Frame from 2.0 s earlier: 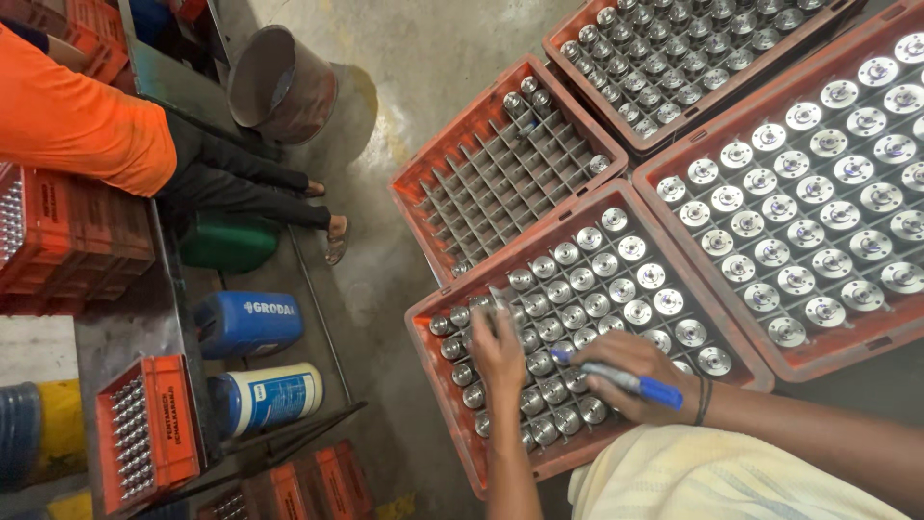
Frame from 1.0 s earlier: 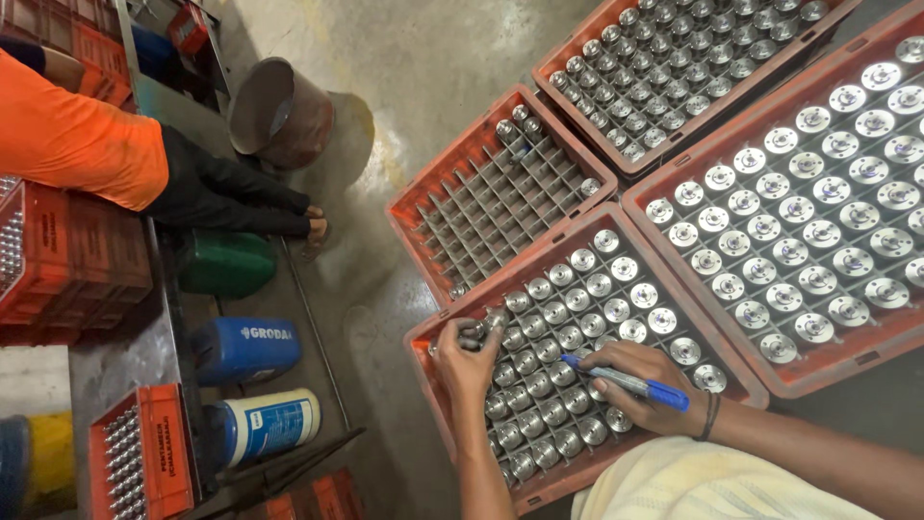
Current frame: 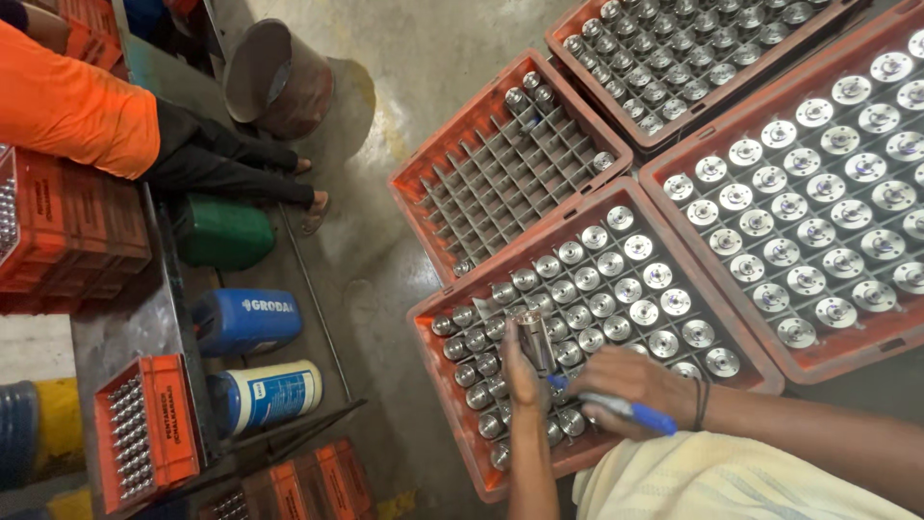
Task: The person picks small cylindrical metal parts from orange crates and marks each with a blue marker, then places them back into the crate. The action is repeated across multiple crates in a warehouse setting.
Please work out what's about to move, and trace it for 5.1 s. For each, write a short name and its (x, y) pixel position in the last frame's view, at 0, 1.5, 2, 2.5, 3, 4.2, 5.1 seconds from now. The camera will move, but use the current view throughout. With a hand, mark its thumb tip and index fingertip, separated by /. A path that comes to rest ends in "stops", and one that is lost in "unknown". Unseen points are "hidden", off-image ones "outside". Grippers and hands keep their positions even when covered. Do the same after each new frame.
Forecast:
blue marker: (614, 404) (630, 363) (615, 379) (613, 378) (622, 369) (613, 380) (615, 405)
cylindrical metal part: (534, 342) (483, 304) stops
cylindrical metal part: hidden (466, 338) (531, 344) (489, 335) hidden hidden hidden
left hand: (509, 324)/(532, 313) (456, 335)/(455, 318) (506, 329)/(526, 314) (502, 336)/(488, 326) (498, 357)/(481, 348) (503, 373)/(479, 352) (499, 343)/(531, 331)
right hand: (587, 393)/(571, 378) (595, 368)/(583, 351) (580, 389)/(571, 376) (584, 383)/(572, 367) (591, 373)/(576, 355) (583, 385)/(570, 367) (586, 404)/(570, 391)

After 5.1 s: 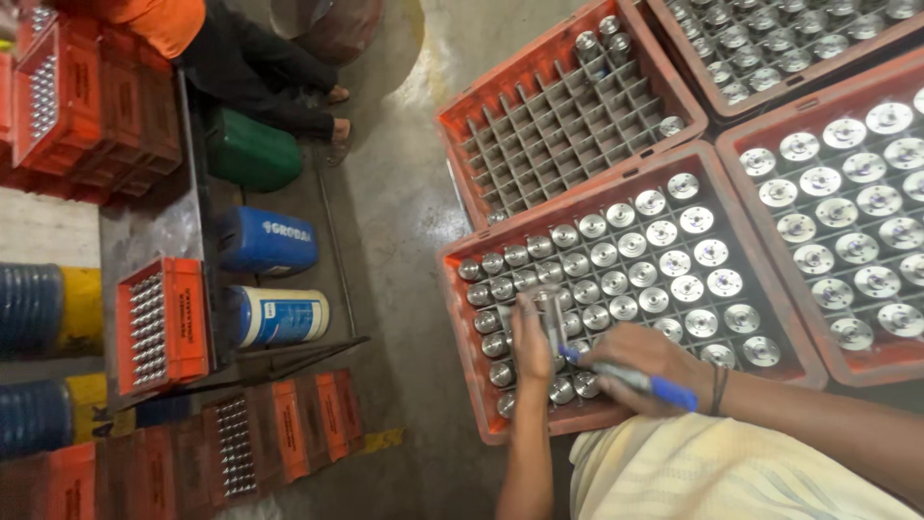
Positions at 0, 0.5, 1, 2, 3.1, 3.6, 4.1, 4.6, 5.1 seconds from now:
blue marker: (632, 377) (626, 366) (632, 356) (617, 388) (613, 362) (611, 378) (620, 356) (613, 362) (611, 379)
cylindrical metal part: (550, 319) (494, 312) hidden hidden hidden hidden hidden hidden hidden
cylindrical metal part: hidden hidden (481, 322) (532, 337) hidden hidden hidden hidden hidden
cylindrical metal part: hidden hidden hidden hidden hidden hidden (494, 293) (539, 320) (536, 323)
left hand: (521, 299)/(554, 293) (511, 306)/(499, 300) (496, 337)/(469, 318) (516, 316)/(523, 303) (504, 303)/(525, 298) (512, 308)/(518, 294) (506, 306)/(479, 285) (511, 299)/(535, 290) (524, 303)/(530, 291)
right hand: (602, 372)/(589, 356) (596, 370)/(584, 353) (605, 356)/(591, 338) (592, 385)/(578, 368) (584, 368)/(572, 351) (587, 376)/(574, 358) (592, 358)/(580, 337) (583, 366)/(571, 348) (587, 375)/(575, 358)

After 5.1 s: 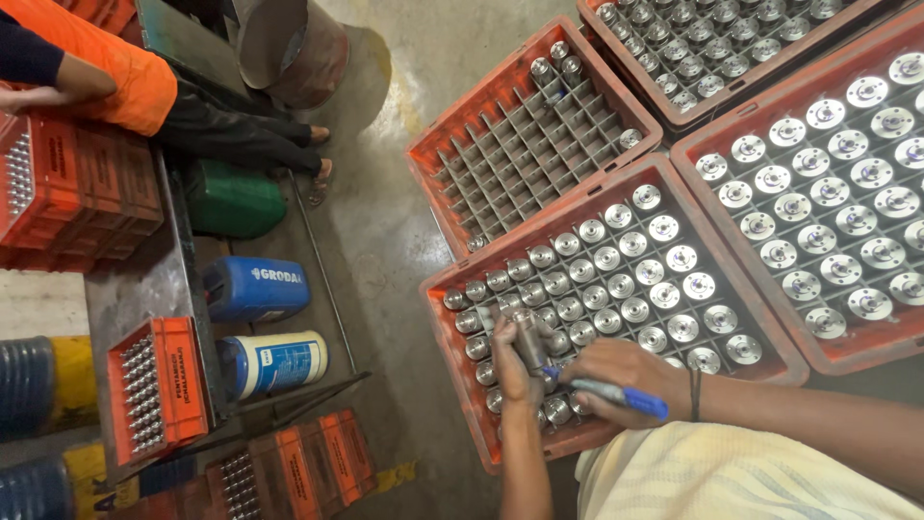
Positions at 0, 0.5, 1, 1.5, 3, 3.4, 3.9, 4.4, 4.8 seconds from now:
blue marker: (606, 391) (615, 365) (594, 381) (614, 367) (612, 373) (613, 358) (633, 326) (722, 297) (767, 301)
cylindrical metal part: (475, 290) (473, 293) (512, 328) (533, 336) (477, 289) (477, 289) hidden hidden hidden
cylindrical metal part: (455, 299) (455, 299) (455, 299) (455, 299) (537, 329) (479, 309) (458, 298) stops
left hand: (514, 324)/(519, 311) (488, 302)/(463, 289) (482, 310)/(506, 299) (520, 318)/(523, 302) (522, 306)/(527, 297) (487, 301)/(483, 296) (467, 304)/(448, 288) (480, 278)/(455, 266) (483, 293)/(449, 281)
right hand: (582, 391)/(569, 374) (586, 368)/(573, 349) (572, 380)/(558, 365) (584, 379)/(572, 362) (590, 376)/(576, 360) (586, 364)/(572, 347) (601, 327)/(589, 310) (676, 289)/(662, 274) (730, 296)/(704, 285)

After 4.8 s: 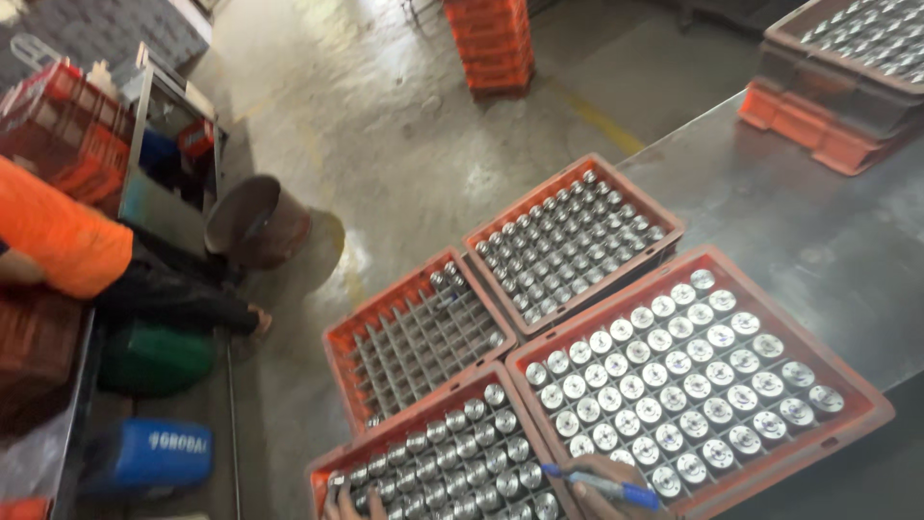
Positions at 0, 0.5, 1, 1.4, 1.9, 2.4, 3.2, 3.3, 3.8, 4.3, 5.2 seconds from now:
blue marker: (603, 485) (605, 462) (618, 452) (612, 441) (586, 493) (595, 517) (606, 473) (608, 471) (594, 490) (606, 484) (577, 514)
cylindrical metal part: hidden hidden (503, 514) (506, 490) (512, 486) (513, 490) hidden hidden hidden hidden hidden
left hand: (374, 473)/(343, 460) (383, 497)/(362, 487) (519, 508)/(491, 492) (517, 496)/(495, 488) (483, 472)/(496, 458) (495, 473)/(498, 458) (530, 494)/(510, 476) (499, 486)/(491, 465) (490, 464)/(498, 454) (530, 490)/(512, 475) (478, 456)/(498, 447)
right hand: (574, 481)/(558, 469) (579, 459)/(567, 448) (591, 455)/(580, 447) (579, 446)/(571, 441) (566, 511)/(551, 501) (572, 519)/(557, 509) (580, 479)/(566, 465) (578, 485)/(564, 470) (568, 510)/(552, 496) (580, 492)/(565, 481) (554, 514)/(542, 500)

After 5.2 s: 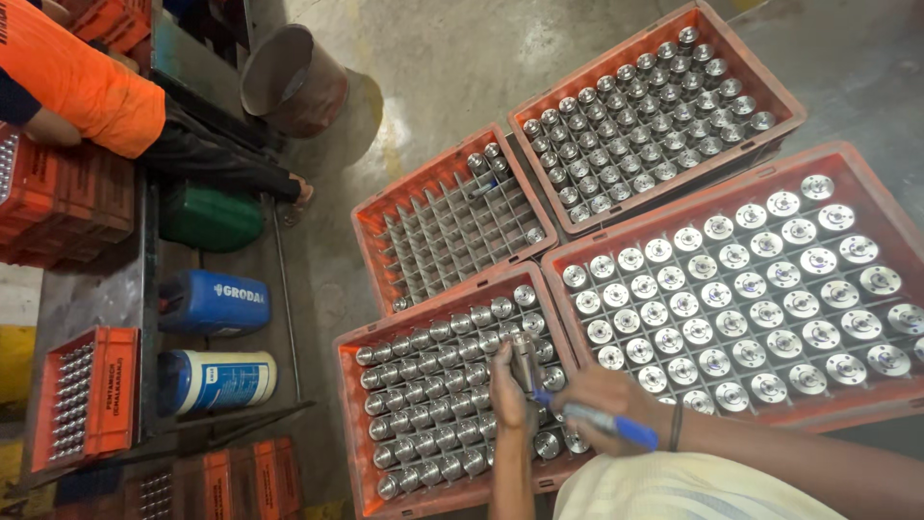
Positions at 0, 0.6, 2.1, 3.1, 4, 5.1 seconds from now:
blue marker: (595, 417) (618, 391) (617, 398) (615, 398) (620, 388) (615, 387)
left hand: (502, 347)/(523, 341) (525, 362)/(510, 351) (537, 361)/(528, 349) (508, 341)/(525, 333) (533, 338)/(511, 323) (529, 336)/(514, 324)
right hand: (572, 413)/(562, 400) (589, 396)/(575, 380) (586, 402)/(574, 387) (581, 409)/(569, 395) (591, 384)/(581, 369) (587, 389)/(576, 372)

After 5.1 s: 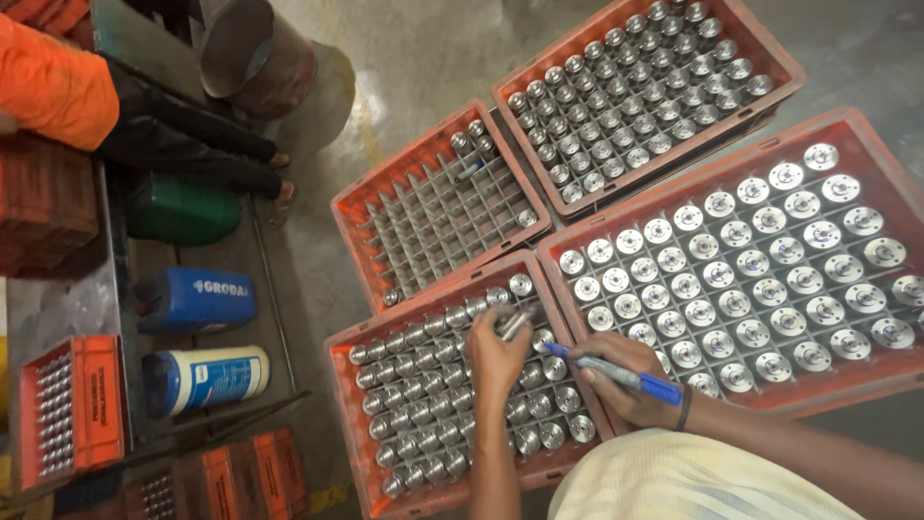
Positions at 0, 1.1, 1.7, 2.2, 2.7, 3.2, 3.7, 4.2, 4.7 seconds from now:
blue marker: (616, 371) (593, 412) (610, 386) (628, 377) (596, 414) (605, 399) (634, 388) (630, 402) (610, 451)
cylindrical metal part: hidden (534, 336) (498, 305) hidden hidden hidden hidden hidden hidden
cylindrical metal part: (520, 285) (520, 285) (520, 285) (496, 292) (525, 334) (523, 330) (516, 278) stops
cylindrical metal part: hidden hidden hidden hidden hidden hidden hidden (527, 399) (532, 372)
left hand: (526, 322)/(510, 310) (513, 313)/(538, 312) (511, 310)/(490, 293) (511, 289)/(490, 277) (496, 312)/(532, 311) (514, 305)/(519, 301) (502, 341)/(499, 328) (537, 411)/(517, 390) (510, 352)/(533, 344)
right hand: (589, 374)/(576, 358) (569, 391)/(559, 377) (579, 381)/(569, 364) (596, 371)/(586, 354) (573, 394)/(563, 379) (576, 393)/(567, 378) (600, 381)/(591, 363) (599, 395)/(589, 376) (584, 431)/(574, 417)

